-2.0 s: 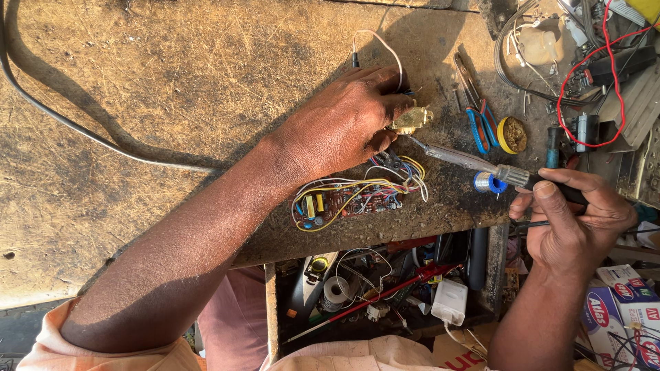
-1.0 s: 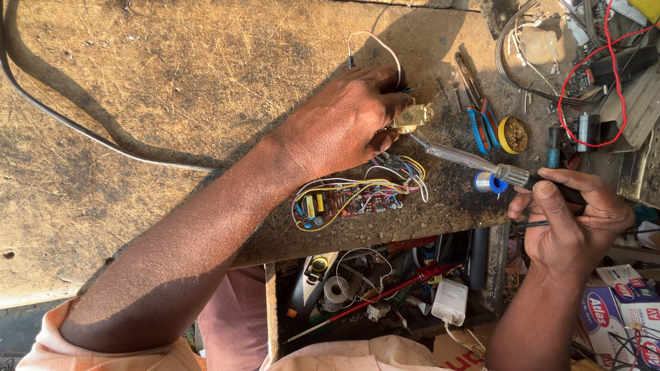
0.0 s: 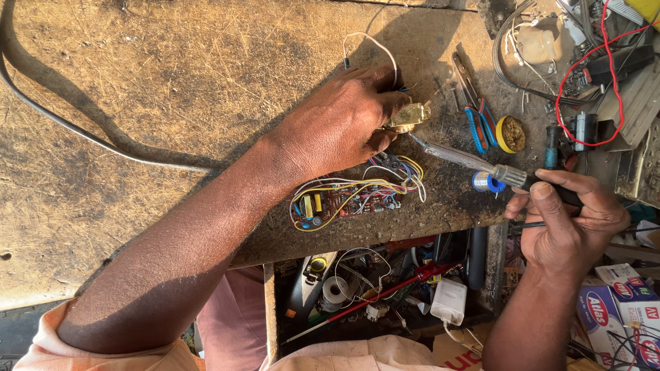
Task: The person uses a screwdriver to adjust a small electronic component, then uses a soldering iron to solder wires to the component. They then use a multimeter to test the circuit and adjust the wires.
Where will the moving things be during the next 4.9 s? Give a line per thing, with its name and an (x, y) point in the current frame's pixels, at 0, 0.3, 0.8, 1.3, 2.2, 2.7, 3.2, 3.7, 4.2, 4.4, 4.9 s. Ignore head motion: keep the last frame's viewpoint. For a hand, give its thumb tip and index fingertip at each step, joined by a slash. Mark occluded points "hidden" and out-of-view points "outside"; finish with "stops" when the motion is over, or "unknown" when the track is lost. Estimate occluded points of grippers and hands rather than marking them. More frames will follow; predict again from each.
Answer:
soldering iron with black handle: (506, 174) (508, 175) (507, 176) (506, 177) (506, 178) (545, 189) (561, 197) (566, 199) (569, 202) stops
small yellowish transformer: (407, 115) (409, 115) (408, 116) (409, 116) (409, 114) (417, 116) (443, 116) (450, 118) (421, 122) stops
cord end with white, blue and black wires: (386, 49) (387, 51) (386, 51) (386, 51) (386, 49) (394, 46) (404, 49) (406, 48) (399, 52) (397, 53) (388, 46)
left hand: (388, 145)/(407, 100) (390, 145)/(409, 99) (390, 146)/(407, 100) (389, 145)/(407, 100) (387, 143)/(407, 99) (388, 135)/(407, 105) (417, 140)/(444, 99) (420, 136)/(452, 98) (398, 136)/(423, 104) (408, 138)/(423, 105) (398, 112)/(413, 85)
right hand: (541, 185)/(539, 185) (542, 186)/(542, 186) (540, 189)/(541, 189) (539, 189)/(540, 189) (536, 192)/(539, 191) (580, 206)/(576, 206) (595, 216)/(588, 215) (601, 219)/(594, 220) (604, 221)/(598, 222) (608, 222)/(600, 227) (604, 226)/(603, 230)

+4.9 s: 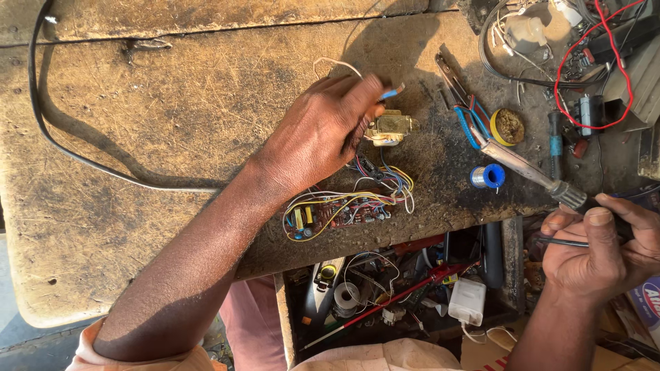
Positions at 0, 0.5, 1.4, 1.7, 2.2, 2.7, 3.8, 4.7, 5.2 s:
soldering iron with black handle: (562, 192) (565, 194) (560, 191) (548, 190) (521, 191) (517, 191) (504, 186) (495, 185) (492, 185)
cord end with white, blue and black wires: (346, 65) (367, 78) (371, 80) stops
left hand: (367, 123)/(375, 98) (381, 143)/(391, 132) (374, 149)/(382, 142) (375, 151)/(382, 140) (379, 159)/(387, 141) (375, 157)/(386, 143) (373, 160)/(387, 142) (374, 161)/(392, 136) (371, 163)/(389, 137)
right hand: (597, 215)/(597, 219) (598, 218)/(600, 219) (593, 213)/(593, 214) (581, 211)/(587, 211) (555, 204)/(560, 203) (550, 203)/(556, 203) (538, 199)/(544, 196) (526, 196)/(535, 193) (523, 197)/(533, 190)

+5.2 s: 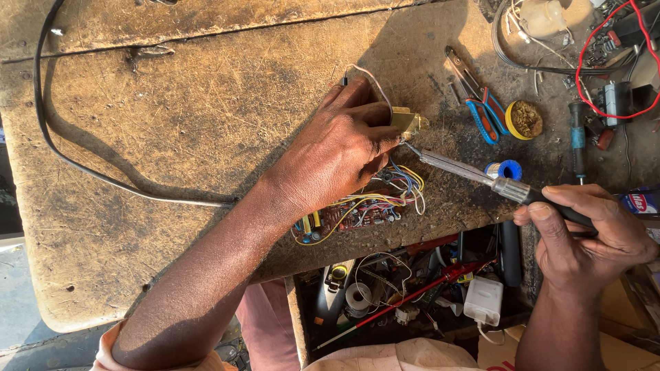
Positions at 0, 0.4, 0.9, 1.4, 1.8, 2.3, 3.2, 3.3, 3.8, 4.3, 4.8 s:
soldering iron with black handle: (507, 188) (504, 191) (502, 193) (501, 192) (500, 192) (501, 193) (559, 190) (560, 189) (560, 190) (567, 189) (572, 188)
right hand: (543, 199)/(554, 193) (539, 203)/(551, 195) (532, 207)/(547, 199) (527, 208)/(544, 200) (528, 210)/(544, 200) (527, 208)/(542, 201) (595, 212)/(607, 206) (595, 214)/(606, 207) (593, 212)/(603, 205) (598, 215)/(610, 211) (603, 216)/(615, 211)

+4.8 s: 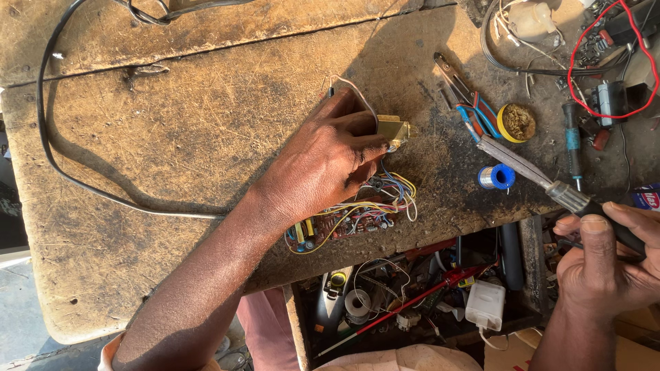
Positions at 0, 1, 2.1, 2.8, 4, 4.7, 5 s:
soldering iron with black handle: (563, 196) (562, 191) (602, 210) outside (521, 166) stops
small yellowish transformer: (393, 130) (393, 126) (393, 133) (393, 147) (388, 133) stops
cord end with white, blue and black wires: (360, 93) (354, 88) (363, 102) (362, 115) (364, 91) stops
left hand: (364, 172)/(380, 151) (357, 164)/(377, 145) (364, 171)/(375, 152) (362, 185)/(370, 172) (375, 169)/(379, 154) stops
right hand: (595, 224)/(606, 219) (594, 220)/(605, 215) (635, 246)/(644, 240) outside (569, 165)/(575, 163) (562, 161)/(569, 163) (561, 163)/(565, 160)

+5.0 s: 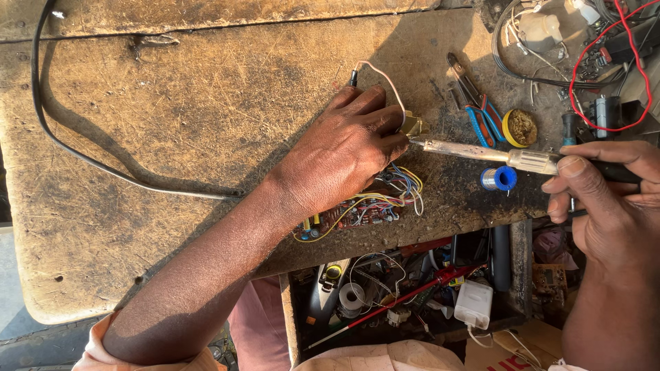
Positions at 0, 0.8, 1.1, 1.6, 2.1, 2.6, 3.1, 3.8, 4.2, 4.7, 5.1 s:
soldering iron with black handle: (528, 161) (529, 160) (533, 162) (526, 162) (527, 160) (523, 160) (523, 159) (524, 161) (528, 170) (552, 181) (609, 197)
left hand: (393, 159)/(398, 143) (389, 158)/(396, 139) (389, 158)/(400, 138) (393, 157)/(400, 139) (388, 158)/(401, 136) (381, 166)/(399, 136) (388, 155)/(402, 128) (382, 160)/(405, 133) (383, 173)/(403, 142) (386, 187)/(402, 154) (392, 180)/(408, 147)
right hand: (572, 161)/(575, 160) (572, 162)/(576, 164) (577, 163)/(579, 162) (569, 164)/(572, 164) (567, 162)/(571, 161) (558, 162)/(566, 156) (554, 162)/(568, 157) (552, 162)/(566, 156) (553, 172)/(566, 164) (602, 195)/(600, 188) (655, 214)/(650, 217)

